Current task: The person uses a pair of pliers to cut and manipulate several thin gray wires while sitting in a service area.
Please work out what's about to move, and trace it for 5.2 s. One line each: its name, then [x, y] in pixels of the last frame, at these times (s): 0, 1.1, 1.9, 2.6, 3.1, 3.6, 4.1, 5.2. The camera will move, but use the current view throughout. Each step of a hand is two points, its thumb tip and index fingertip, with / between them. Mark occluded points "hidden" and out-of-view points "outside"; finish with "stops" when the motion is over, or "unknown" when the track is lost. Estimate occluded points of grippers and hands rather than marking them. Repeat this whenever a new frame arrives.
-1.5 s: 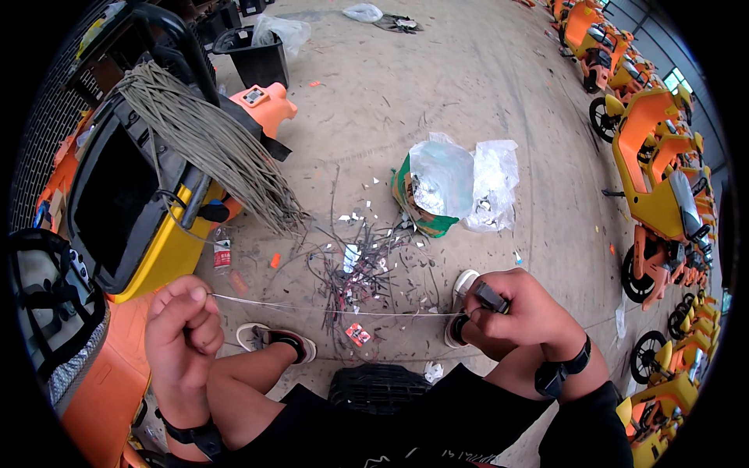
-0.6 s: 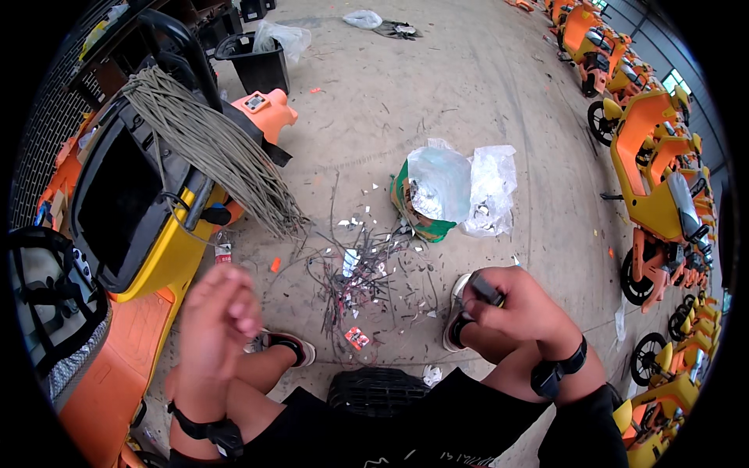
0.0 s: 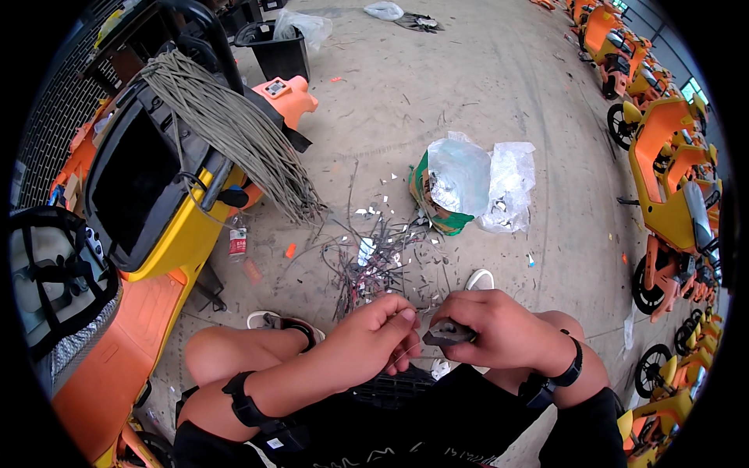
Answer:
green and yellow pliers: [454, 333] [447, 333] [459, 326] [436, 318] [452, 326] [491, 310] [478, 325] [475, 322]
thin stripped silvery wire: [424, 311] [422, 311] [394, 286] [411, 296] [416, 305] [439, 322] [438, 333] [420, 336]
left hand: [412, 316]/[416, 328] [413, 312]/[417, 325] [353, 266]/[363, 276] [404, 281]/[411, 292] [411, 295]/[421, 305] [371, 273]/[382, 287] [428, 322]/[422, 339] [412, 319]/[379, 319]
right hand: [452, 349]/[440, 327] [447, 348]/[438, 321] [448, 339]/[444, 317] [415, 331]/[416, 307] [432, 318]/[432, 337] [491, 298]/[487, 318] [453, 354]/[453, 352] [448, 348]/[423, 329]

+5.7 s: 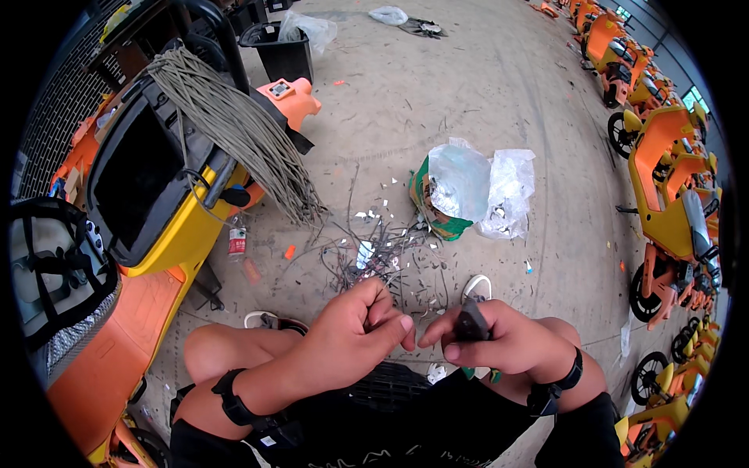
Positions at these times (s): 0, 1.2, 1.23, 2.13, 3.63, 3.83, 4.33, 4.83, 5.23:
green and yellow pliers: [473, 328] [460, 320] [458, 321] [477, 310] [468, 312] [458, 339] [467, 331] [482, 293] [501, 247]
thin stripped silvery wire: [417, 339] [415, 317] [416, 320] [422, 317] [419, 323] [416, 333] [422, 328] [426, 316] [462, 246]
left hand: [410, 321]/[378, 321] [411, 318]/[379, 319] [410, 317]/[378, 318] [404, 302]/[379, 304] [409, 299]/[387, 313] [416, 310]/[392, 318] [417, 323]/[388, 314] [410, 317]/[380, 310] [368, 274]/[342, 273]
right hand: [448, 356]/[420, 335] [441, 346]/[415, 314] [440, 346]/[415, 316] [444, 323]/[436, 296] [434, 329]/[441, 309] [438, 344]/[436, 326] [437, 336]/[447, 321] [443, 315]/[467, 299] [471, 244]/[485, 238]

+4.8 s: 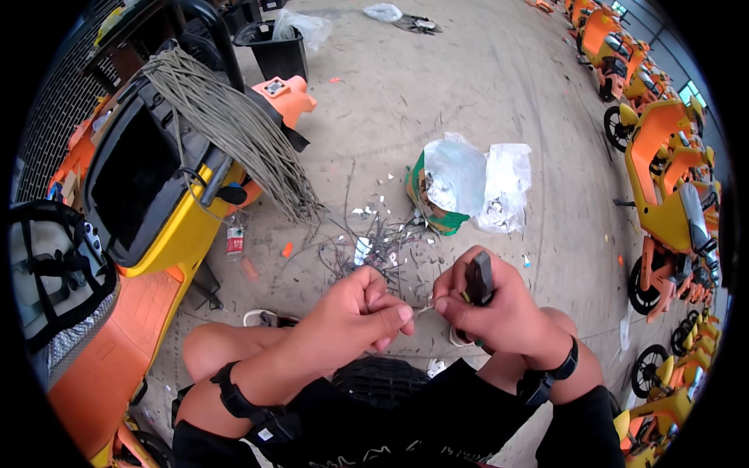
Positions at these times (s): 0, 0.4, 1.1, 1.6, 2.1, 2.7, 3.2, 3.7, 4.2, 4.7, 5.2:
green and yellow pliers: [479, 284] [497, 239] [494, 191] [496, 182] [500, 179] [501, 170] [564, 209] [535, 195] [467, 234] [493, 221] [468, 226]
thin stripped silvery wire: [424, 309] [458, 239] [475, 180] hidden hidden hidden hidden hidden hidden hidden hidden
thin gray wire: hidden hidden hidden hidden hidden hidden hidden [354, 229] [393, 238] [433, 237] [413, 226]
left hand: [408, 310]/[377, 303] [365, 267]/[338, 268] [315, 221]/[303, 226] [311, 225]/[299, 229] [311, 227]/[298, 231] [350, 258]/[344, 259] [379, 261]/[366, 256] [373, 241]/[368, 243] [359, 241]/[355, 242] [417, 280]/[415, 278] [378, 229]/[390, 225]
right hand: [441, 307]/[464, 291] [467, 237]/[481, 231] [476, 182]/[485, 178] [482, 170]/[491, 171] [488, 164]/[495, 167] [492, 172]/[501, 175] [554, 208]/[560, 205] [527, 199]/[531, 204] [446, 235]/[437, 223] [461, 213]/[460, 215] [431, 227]/[430, 227]

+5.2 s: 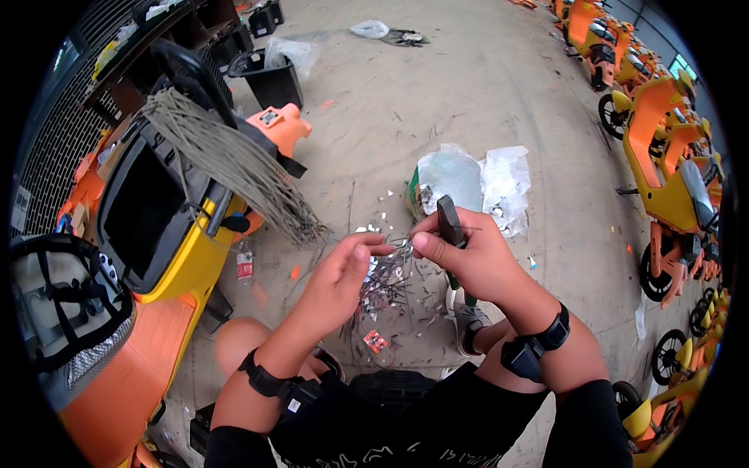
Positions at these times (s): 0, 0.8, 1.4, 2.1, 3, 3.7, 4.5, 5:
green and yellow pliers: [453, 238] [503, 195] [539, 193] [452, 241] [455, 251] [446, 268] [436, 244] [421, 285]
thin gray wire: [401, 242] [436, 217] [458, 223] [420, 246] [423, 272] [403, 264] [381, 258] [358, 252]
left hand: [368, 247]/[383, 242] [390, 251]/[398, 271] [393, 267]/[397, 281] [419, 268]/[413, 248] [422, 280]/[425, 282] [409, 267]/[423, 268] [349, 245]/[359, 250] [347, 261]/[356, 270]
right hand: [416, 242]/[417, 242] [480, 169]/[478, 177] [534, 153]/[530, 162] [424, 249]/[437, 253] [421, 253]/[431, 262] [428, 252]/[406, 237] [433, 302]/[412, 246] [442, 323]/[422, 271]

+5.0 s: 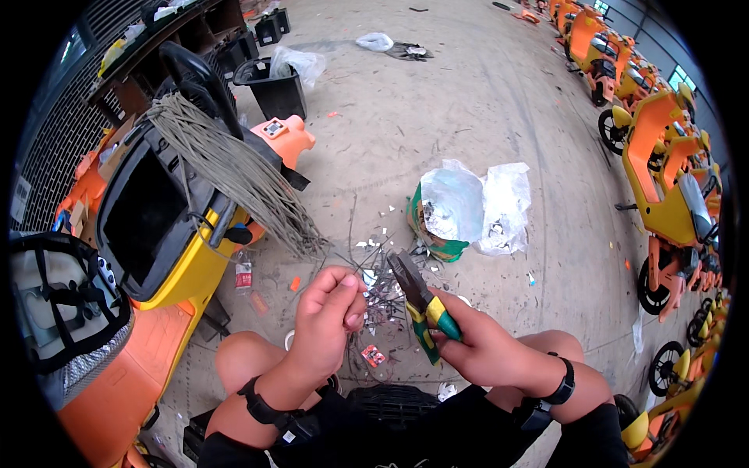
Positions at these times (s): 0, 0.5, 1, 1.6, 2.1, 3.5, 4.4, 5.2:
green and yellow pliers: [423, 304] [419, 300] [422, 295] [412, 312] [409, 318] [431, 296] [440, 302] [444, 292]
thin gray wire: [362, 270] [375, 279] [381, 281] [360, 280] [352, 281] [369, 318] [405, 327] [400, 326]
left hand: [350, 279]/[359, 288] [378, 295]/[385, 306] [382, 297]/[389, 308] [384, 302]/[385, 310] [370, 305]/[376, 313] [343, 318]/[357, 326] [399, 341]/[400, 336] [384, 331]/[389, 334]
right hand: [443, 341]/[424, 290] [444, 339]/[425, 285] [441, 331]/[427, 283] [430, 347]/[414, 300] [417, 354]/[400, 325] [443, 344]/[419, 272] [414, 330]/[412, 296] [419, 313]/[419, 283]

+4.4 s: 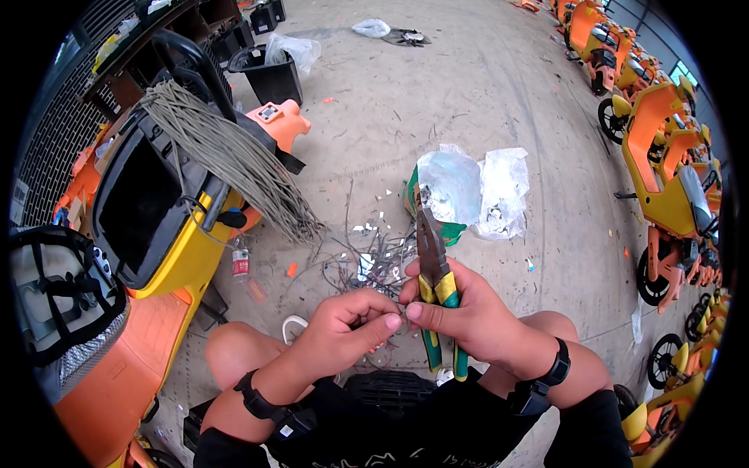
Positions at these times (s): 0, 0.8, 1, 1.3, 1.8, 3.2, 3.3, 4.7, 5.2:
green and yellow pliers: [438, 281] [442, 271] [436, 282] [437, 276] [448, 265] [405, 302] [405, 302] [406, 309] [412, 302]
thin gray wire: [401, 308] [396, 307] [400, 309] [401, 304] [396, 288] [369, 270] [370, 272] [382, 297] [384, 290]
left hand: [396, 322]/[397, 317] [380, 311]/[385, 314] [388, 318]/[391, 320] [393, 317]/[392, 319] [381, 303]/[386, 308] [352, 275]/[367, 284] [350, 275]/[365, 284] [379, 293]/[393, 312] [376, 292]/[390, 301]
right hand: [411, 310]/[409, 275] [416, 292]/[416, 262] [408, 305]/[407, 273] [409, 300]/[413, 270] [417, 282]/[421, 255] [407, 333]/[400, 286] [407, 333]/[399, 286] [414, 331]/[402, 286] [408, 330]/[403, 292]

